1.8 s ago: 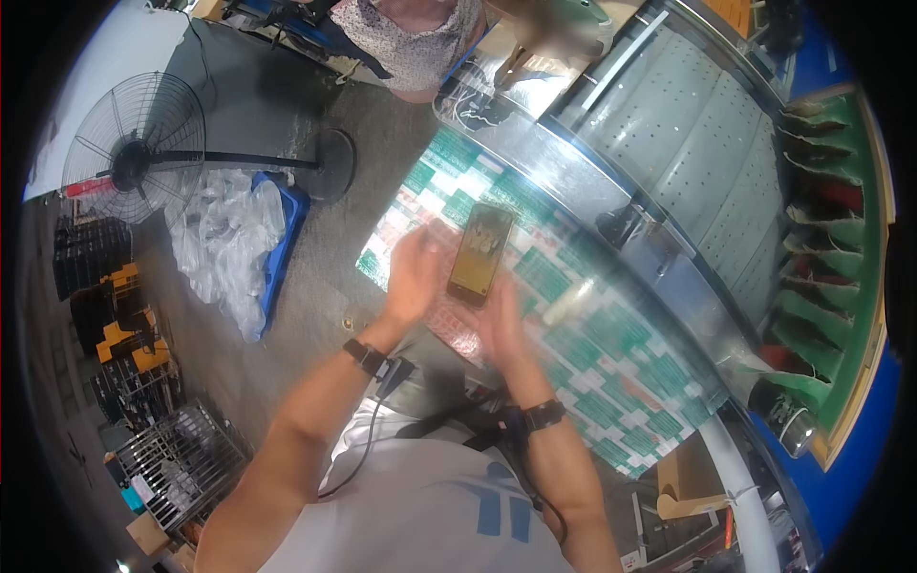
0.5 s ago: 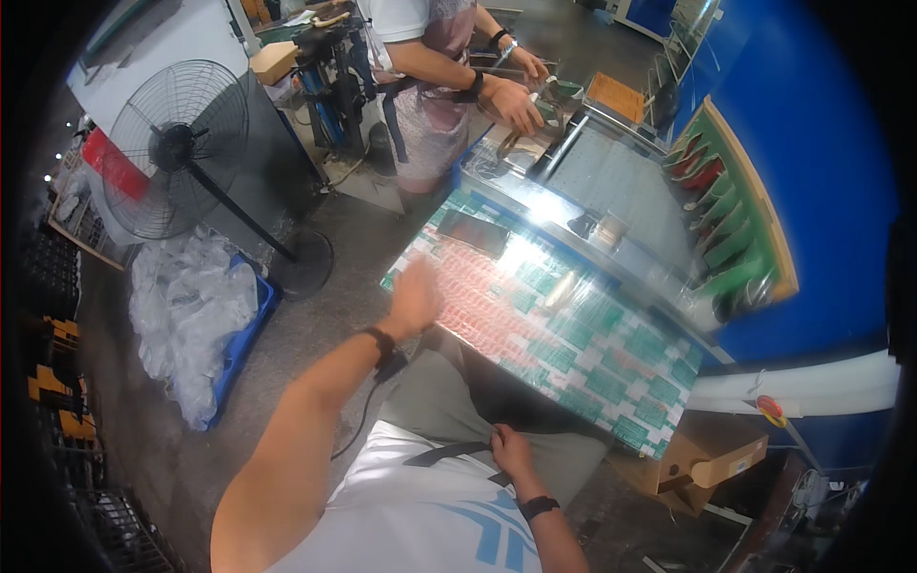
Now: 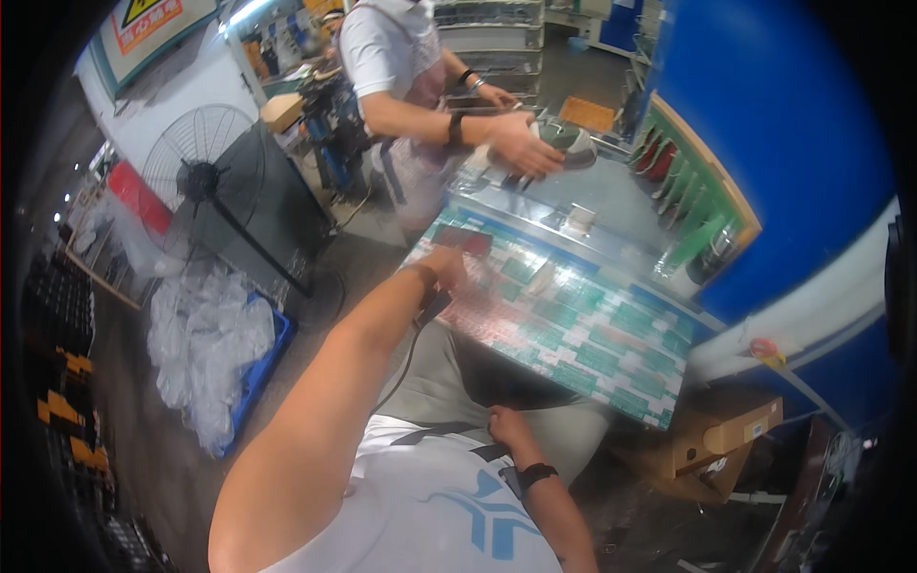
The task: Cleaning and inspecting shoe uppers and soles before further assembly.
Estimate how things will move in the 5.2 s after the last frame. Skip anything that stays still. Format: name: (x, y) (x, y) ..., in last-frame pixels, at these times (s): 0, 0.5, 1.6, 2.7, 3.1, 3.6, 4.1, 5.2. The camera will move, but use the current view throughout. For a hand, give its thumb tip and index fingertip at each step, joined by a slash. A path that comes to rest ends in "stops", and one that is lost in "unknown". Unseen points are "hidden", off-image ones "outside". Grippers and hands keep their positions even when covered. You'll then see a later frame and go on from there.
brown shoe on a green last: (556, 145) (556, 145) (556, 145) (571, 322) (590, 334) (606, 338) (591, 338) (591, 338)
brown shoe on a green last: hidden (522, 116) (522, 116) (522, 116) (522, 116) (533, 284) (531, 286) (524, 316)
small white squeeze bottle: (540, 279) (540, 279) (540, 279) (540, 279) hidden hidden hidden (617, 304)
left hand: (455, 278)/(453, 261) (449, 293)/(441, 258) (451, 312)/(453, 291) (555, 354)/(553, 315) (543, 374)/(554, 362) (542, 322)/(512, 276) (539, 307)/(513, 266) (522, 313)/(515, 294)
right hand: (493, 415)/(489, 410) (492, 417)/(490, 413) (457, 501)/(449, 495) (570, 363)/(575, 360) (577, 357)/(609, 348) (592, 358)/(619, 353) (567, 312)/(574, 282) (616, 318)/(628, 297)

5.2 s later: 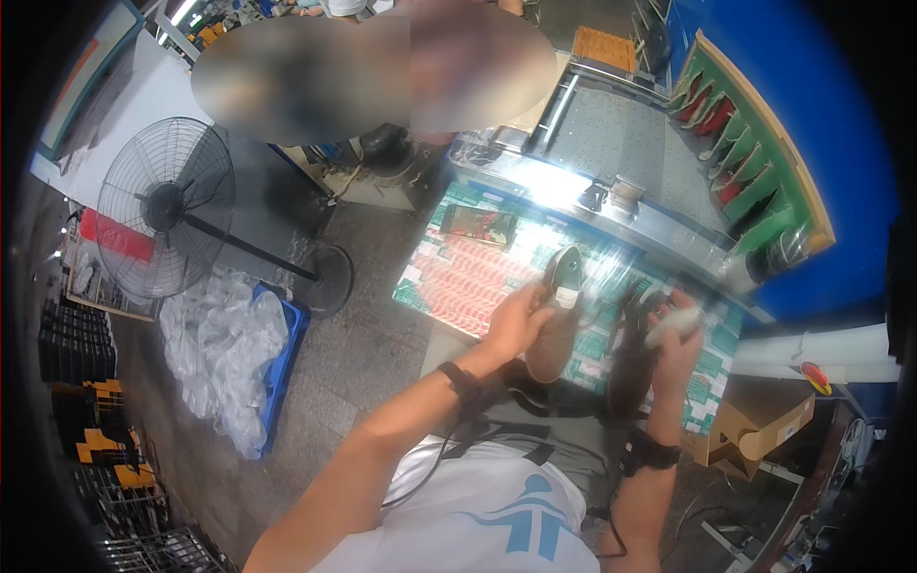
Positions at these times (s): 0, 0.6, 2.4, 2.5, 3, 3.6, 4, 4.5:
small white squeeze bottle: (673, 325) (675, 384) (566, 345) (571, 348) (557, 369) (560, 372) (546, 420) (560, 431)
left hand: (554, 313)/(543, 289) (504, 270)/(495, 243) (518, 250)/(501, 234) (527, 264)/(512, 251) (563, 320)/(555, 321) (499, 263)/(478, 233) (585, 315)/(547, 290) (574, 292)/(541, 274)
right hand: (666, 327)/(679, 298) (660, 377)/(673, 364) (538, 345)/(579, 321) (539, 348)/(580, 324) (532, 374)/(578, 343) (537, 376)/(579, 350) (543, 430)/(557, 379) (548, 439)/(562, 397)

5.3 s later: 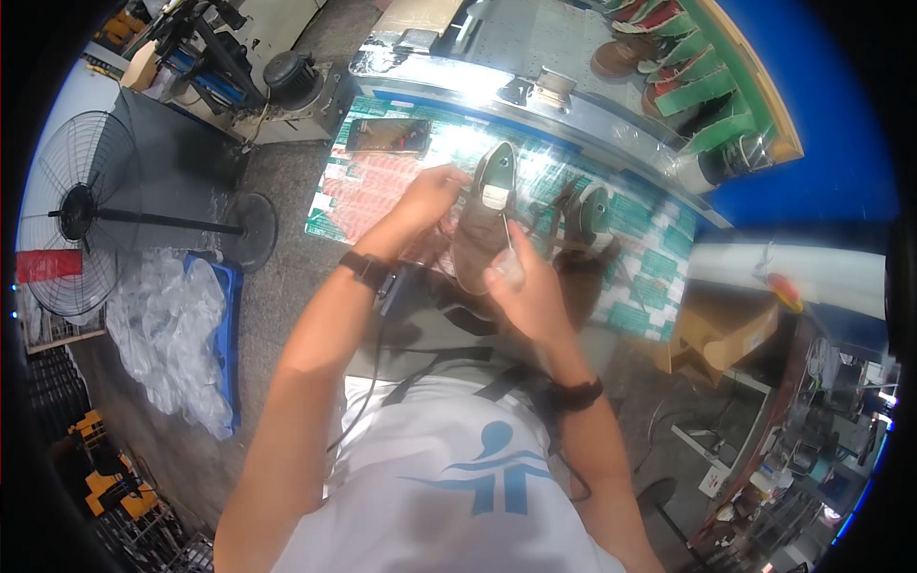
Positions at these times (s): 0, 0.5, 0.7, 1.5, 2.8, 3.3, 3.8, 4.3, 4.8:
brown shoe on a green last: (484, 218) (486, 214) (486, 212) (489, 217) (489, 219) (486, 214) (490, 212) (487, 217) (424, 59)
small white squeeze bottle: (507, 266) (505, 264) (486, 268) (479, 300) (509, 281) (482, 283) (467, 288) (637, 269) (622, 277)
left hand: (462, 181)/(467, 180) (498, 178)/(487, 154) (499, 168)/(492, 154) (506, 193)/(486, 152) (515, 202)/(492, 143) (509, 202)/(494, 142) (510, 204)/(497, 144) (518, 223)/(475, 168) (442, 76)/(428, 36)
right hand: (487, 276)/(514, 229) (473, 274)/(508, 220) (462, 276)/(496, 213) (453, 302)/(482, 250) (487, 282)/(522, 231) (463, 285)/(495, 225) (447, 292)/(482, 235) (621, 267)/(657, 236) (610, 275)/(651, 254)

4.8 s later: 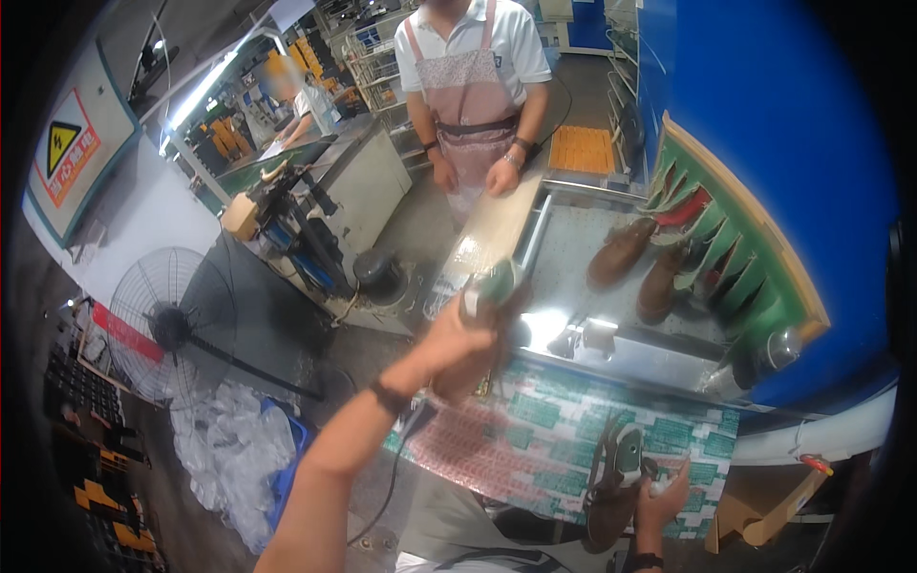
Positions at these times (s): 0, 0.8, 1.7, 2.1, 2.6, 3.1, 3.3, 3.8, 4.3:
brown shoe on a green last: (477, 329) (534, 242) hidden hidden hidden hidden hidden hidden hidden
small white squeeze bottle: (661, 484) (653, 482) (599, 530) (589, 522) (599, 522) (592, 524) (604, 520) (619, 531) (605, 530)
left hand: (494, 338)/(484, 290) (591, 478)/(601, 430) (594, 476)/(584, 471) (597, 471)/(598, 477) (610, 378)/(596, 346) (622, 445)/(635, 419) (629, 443)/(636, 415) stops
right hand: (650, 483)/(690, 459) (638, 476)/(682, 455) (579, 534)/(622, 494) (568, 523)/(613, 489) (577, 525)/(616, 491) (576, 524)/(611, 483) (577, 524)/(610, 485) (594, 535)/(624, 500) (590, 529)/(627, 492)

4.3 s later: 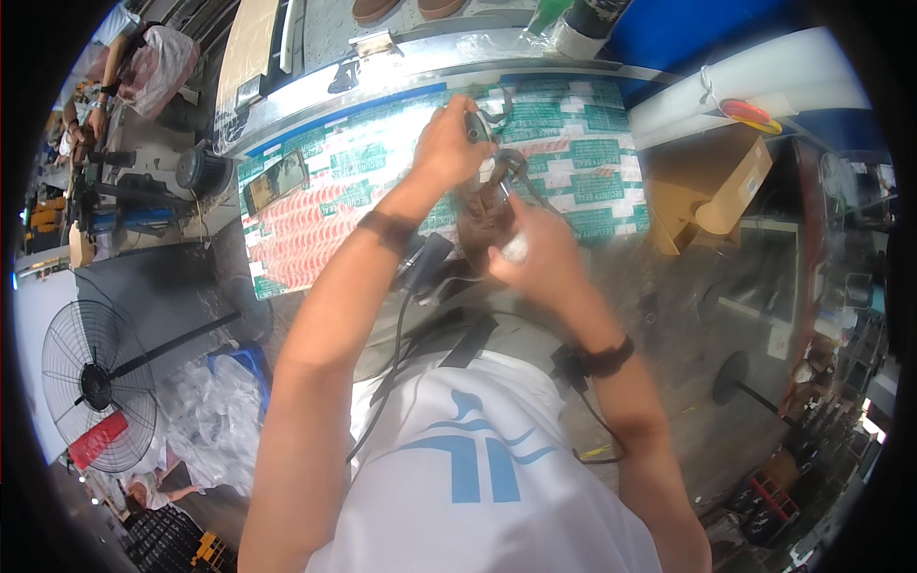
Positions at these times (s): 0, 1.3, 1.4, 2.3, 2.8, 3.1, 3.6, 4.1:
brown shoe on a green last: (484, 193) (484, 198) (483, 197) (488, 196) (486, 204) (472, 198) (292, 147) (244, 49)
small white squeeze bottle: (514, 249) (509, 279) (500, 274) (497, 293) (547, 263) (578, 197) (550, 182) (564, 195)
left hand: (492, 148)/(470, 110) (490, 146)/(471, 109) (490, 146)/(471, 109) (493, 151)/(479, 110) (501, 158)/(459, 116) (514, 193)/(449, 145) (309, 145)/(299, 124) (243, 46)/(250, 20)
right hand: (494, 255)/(513, 194) (489, 290)/(508, 221) (479, 285)/(497, 214) (470, 301)/(487, 236) (525, 275)/(538, 220) (563, 195)/(591, 160) (546, 182)/(566, 142) (557, 192)/(578, 151)

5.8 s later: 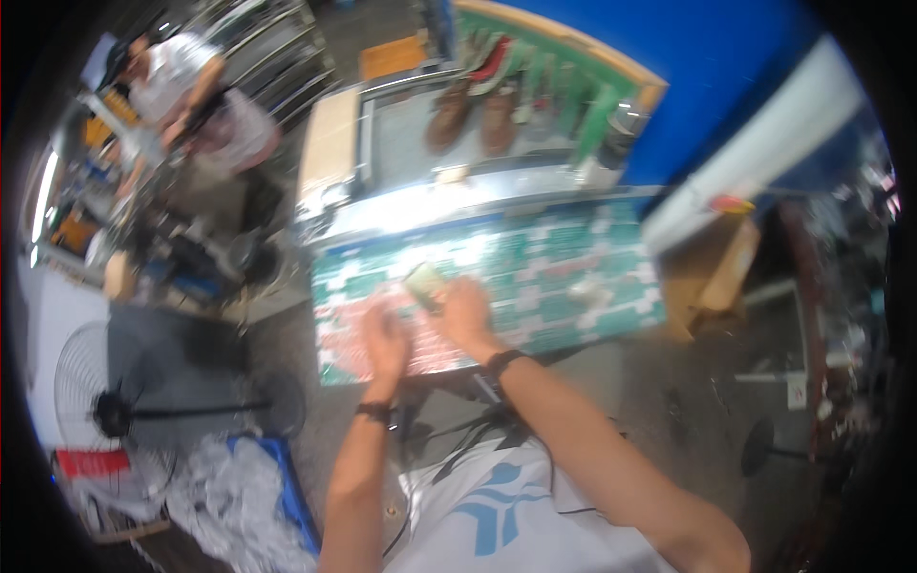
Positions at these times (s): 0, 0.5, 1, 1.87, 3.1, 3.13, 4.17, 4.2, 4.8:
smartphone: (427, 286) (558, 233) (625, 239) stops
brown shoe on a green last: (450, 115) (450, 115) (450, 115) (441, 113) (457, 325) stops
left hand: (394, 321)/(382, 304) (387, 332)/(372, 312) (385, 335)/(369, 315) (450, 129)/(441, 111) (442, 322)/(431, 299) (443, 321)/(434, 302) (444, 324)/(444, 314) (448, 323)/(447, 315) (449, 330)/(448, 326)
right hand: (431, 317)/(449, 290) (555, 267)/(581, 238) (615, 261)/(641, 244) (565, 323)/(571, 296) (533, 311)/(534, 277) (517, 318)/(515, 283) (479, 364)/(488, 365) (483, 365)/(491, 366) (473, 338)/(476, 323)

